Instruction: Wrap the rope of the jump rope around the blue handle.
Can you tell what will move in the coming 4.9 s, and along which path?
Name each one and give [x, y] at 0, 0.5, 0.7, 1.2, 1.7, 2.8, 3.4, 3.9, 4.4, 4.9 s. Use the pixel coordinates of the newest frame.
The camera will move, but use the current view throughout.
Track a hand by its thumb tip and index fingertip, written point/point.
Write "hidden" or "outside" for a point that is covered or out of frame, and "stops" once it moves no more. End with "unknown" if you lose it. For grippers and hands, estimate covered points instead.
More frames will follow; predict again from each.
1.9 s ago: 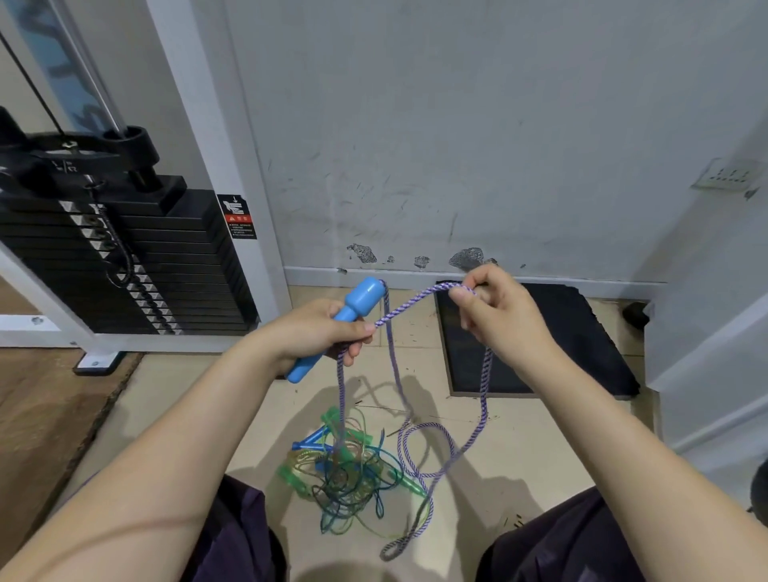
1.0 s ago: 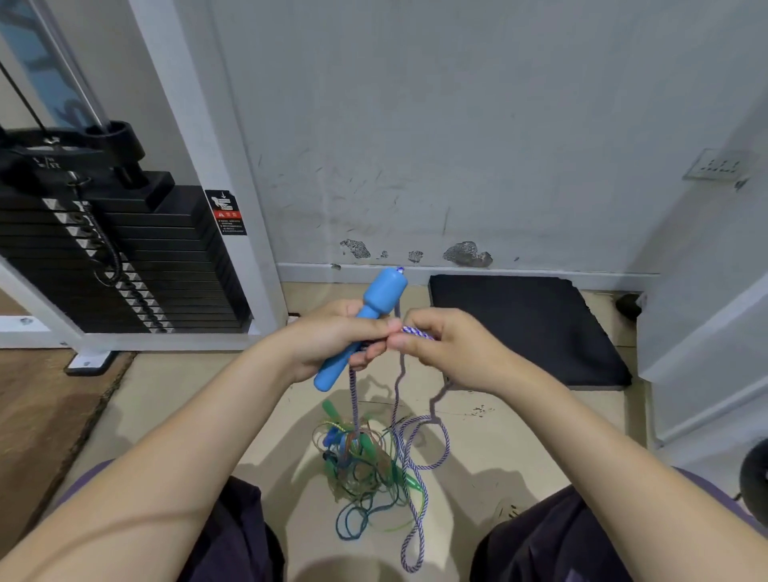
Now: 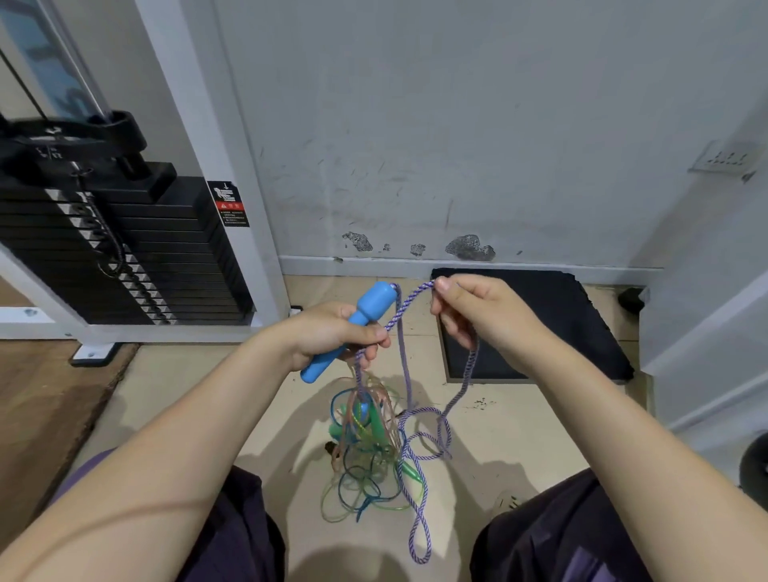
purple jump rope with blue handles: [373, 306] [385, 320] [381, 310] [384, 310] [380, 311] [394, 326] [379, 324] [377, 316] stops
tangled bunch of green and multicolored jump ropes: [366, 442] [373, 431] [379, 433] [390, 426] [391, 404] [405, 410] [386, 416] [387, 423] [389, 422] [382, 427]
left hand: [386, 336]/[386, 347] [396, 350]/[391, 358] [394, 345]/[385, 344] [398, 351]/[394, 338] [398, 347]/[389, 325] [420, 337]/[409, 359] [412, 361]/[399, 359] [418, 346]/[405, 345] [415, 327]/[393, 352] [401, 336]/[396, 327]
right hand: [435, 278]/[435, 311] [441, 273]/[445, 302] [438, 280]/[444, 317] [422, 300]/[417, 316] [437, 290]/[431, 305] [450, 270]/[442, 290] [451, 282]/[442, 290] [410, 344]/[416, 335] [409, 341]/[446, 324] [415, 312]/[419, 308]

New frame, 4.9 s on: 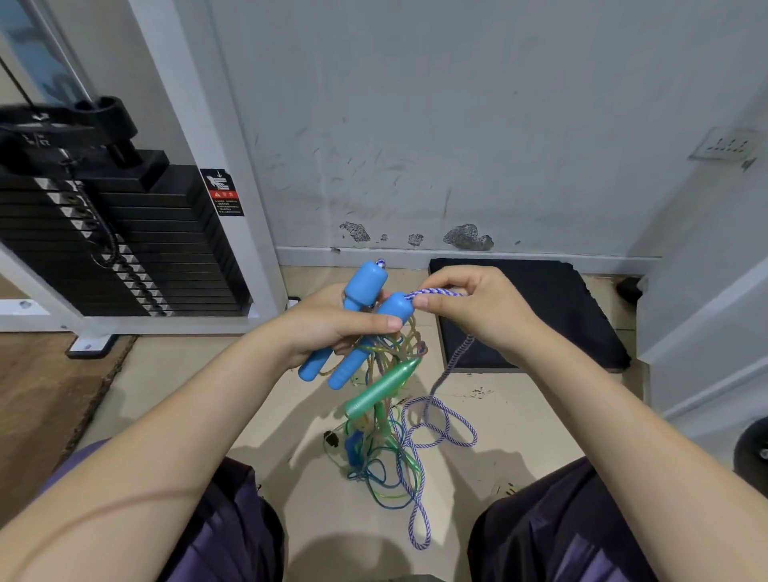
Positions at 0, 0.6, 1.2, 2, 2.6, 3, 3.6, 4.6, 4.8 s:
purple jump rope with blue handles: [377, 302] [392, 298] [407, 297] [418, 317] [389, 235] [366, 243] [425, 332] [354, 220] [328, 219]
tangled bunch of green and multicolored jump ropes: [378, 414] [363, 446] stops
left hand: [397, 323]/[392, 314] [391, 293]/[399, 309] [410, 326]/[410, 318] [418, 350]/[408, 346] [391, 276]/[386, 297] [370, 281]/[357, 292] [399, 364]/[387, 373] [358, 247]/[354, 275] [339, 239]/[340, 268]
right hand: [412, 300]/[415, 296] [432, 291]/[441, 303] [457, 253]/[456, 267] [430, 267]/[434, 287] [457, 247]/[456, 265] [416, 313]/[422, 299] [423, 284]/[431, 298] [431, 268]/[433, 290] [425, 298]/[428, 330]

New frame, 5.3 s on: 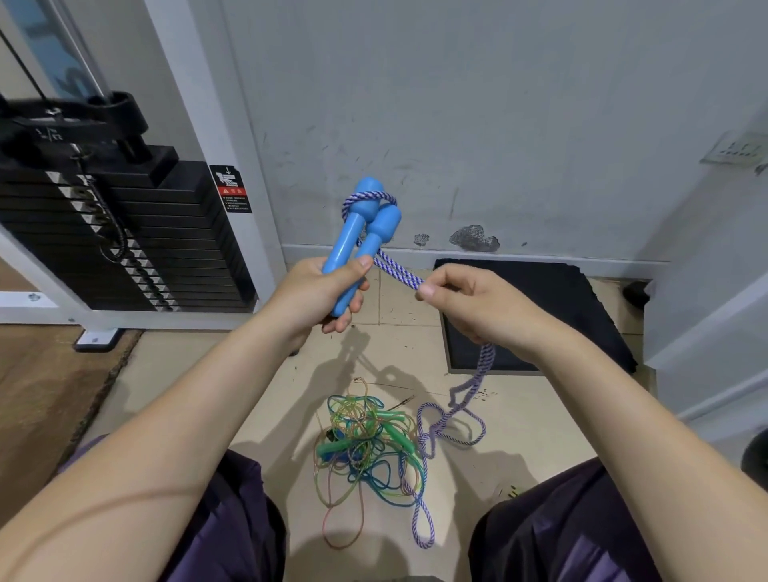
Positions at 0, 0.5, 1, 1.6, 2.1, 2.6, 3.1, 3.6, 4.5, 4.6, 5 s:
purple jump rope with blue handles: [365, 233] [428, 333] [426, 337] [427, 307] [436, 302] [388, 233] [402, 284] [429, 341] [407, 259] [401, 251] [399, 246]
left hand: [369, 256]/[362, 283] [414, 350]/[395, 368] [408, 351]/[393, 371] [421, 330]/[416, 353] [423, 324]/[410, 342] [384, 256]/[379, 279] [389, 306]/[370, 317] [413, 358]/[391, 360] [402, 288]/[387, 302] [390, 272]/[383, 293] [390, 266]/[385, 291]
right hand: [422, 289]/[427, 304] [422, 290]/[441, 299] [412, 291]/[425, 312] [421, 266]/[430, 266] [442, 244]/[437, 275] [421, 273]/[426, 299] [425, 275]/[434, 289] [413, 298]/[429, 290] [440, 259]/[397, 280] [397, 301]/[395, 291] [432, 273]/[431, 294]

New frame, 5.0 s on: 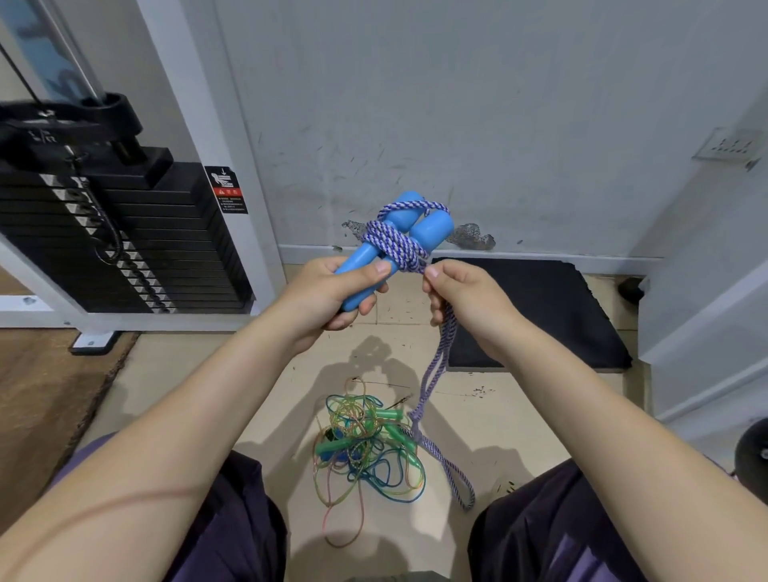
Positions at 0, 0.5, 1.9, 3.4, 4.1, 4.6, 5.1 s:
purple jump rope with blue handles: [395, 245] [394, 271] [398, 255] [425, 338] [421, 328] [397, 260] [390, 253]
left hand: [386, 265]/[382, 289] [392, 286]/[375, 306] [397, 278]/[383, 300] [428, 342]/[387, 359] [430, 330]/[397, 363] [413, 290]/[388, 300] [406, 271]/[384, 298]
right hand: [428, 271]/[427, 292] [422, 266]/[440, 290] [402, 303]/[402, 281] [410, 297]/[432, 294] [407, 287]/[418, 295] [400, 310]/[394, 282] [411, 282]/[409, 309]

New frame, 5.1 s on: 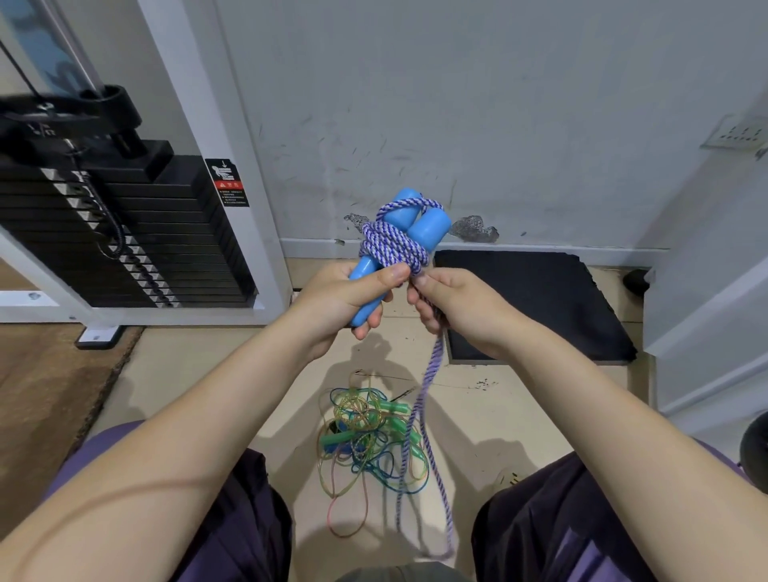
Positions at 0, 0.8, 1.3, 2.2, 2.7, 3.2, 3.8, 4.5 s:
purple jump rope with blue handles: [392, 245] [405, 292] [412, 341] [390, 249] [353, 237] [349, 241] [421, 337] [421, 325]
left hand: [409, 263]/[387, 290] [417, 321]/[380, 323] [424, 344]/[372, 353] [403, 270]/[373, 294] [371, 248]/[351, 276] [368, 251]/[347, 281] [428, 357]/[380, 363] [435, 342]/[392, 343]
right hand: [414, 274]/[412, 301] [419, 278]/[453, 299] [396, 317]/[434, 299] [391, 318]/[388, 290] [399, 291]/[412, 311] [413, 285]/[442, 297] [396, 309]/[430, 313] [411, 282]/[432, 296]

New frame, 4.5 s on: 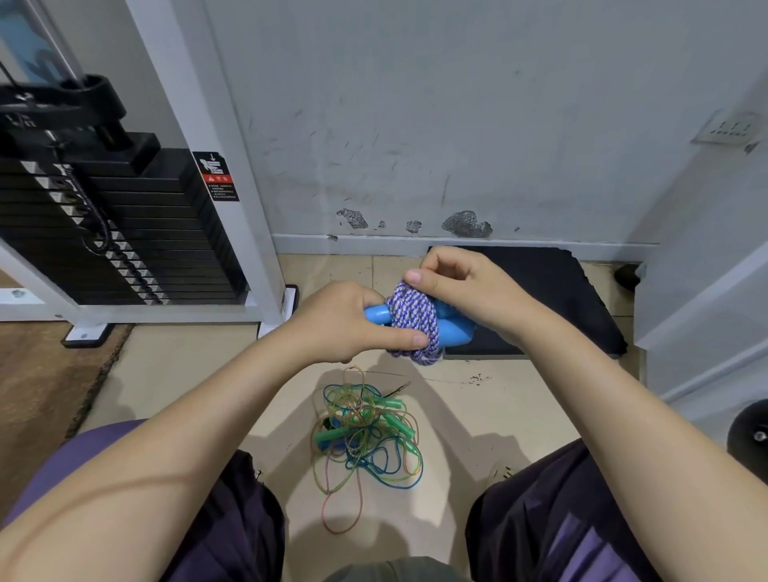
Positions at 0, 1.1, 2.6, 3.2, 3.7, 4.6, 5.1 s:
purple jump rope with blue handles: [414, 320] [379, 253] [373, 300] [383, 314] [384, 321] [385, 324] [377, 332]
left hand: [428, 338]/[385, 339] [389, 255]/[363, 286] [399, 284]/[390, 274] [409, 306]/[412, 288] [414, 320]/[414, 296] [422, 324]/[407, 307] [414, 324]/[399, 317]
right hand: [404, 277]/[425, 291] [423, 253]/[436, 288] [451, 238]/[434, 237] [456, 226]/[432, 239] [438, 242]/[447, 241] [413, 283]/[424, 279] [403, 306]/[399, 283]

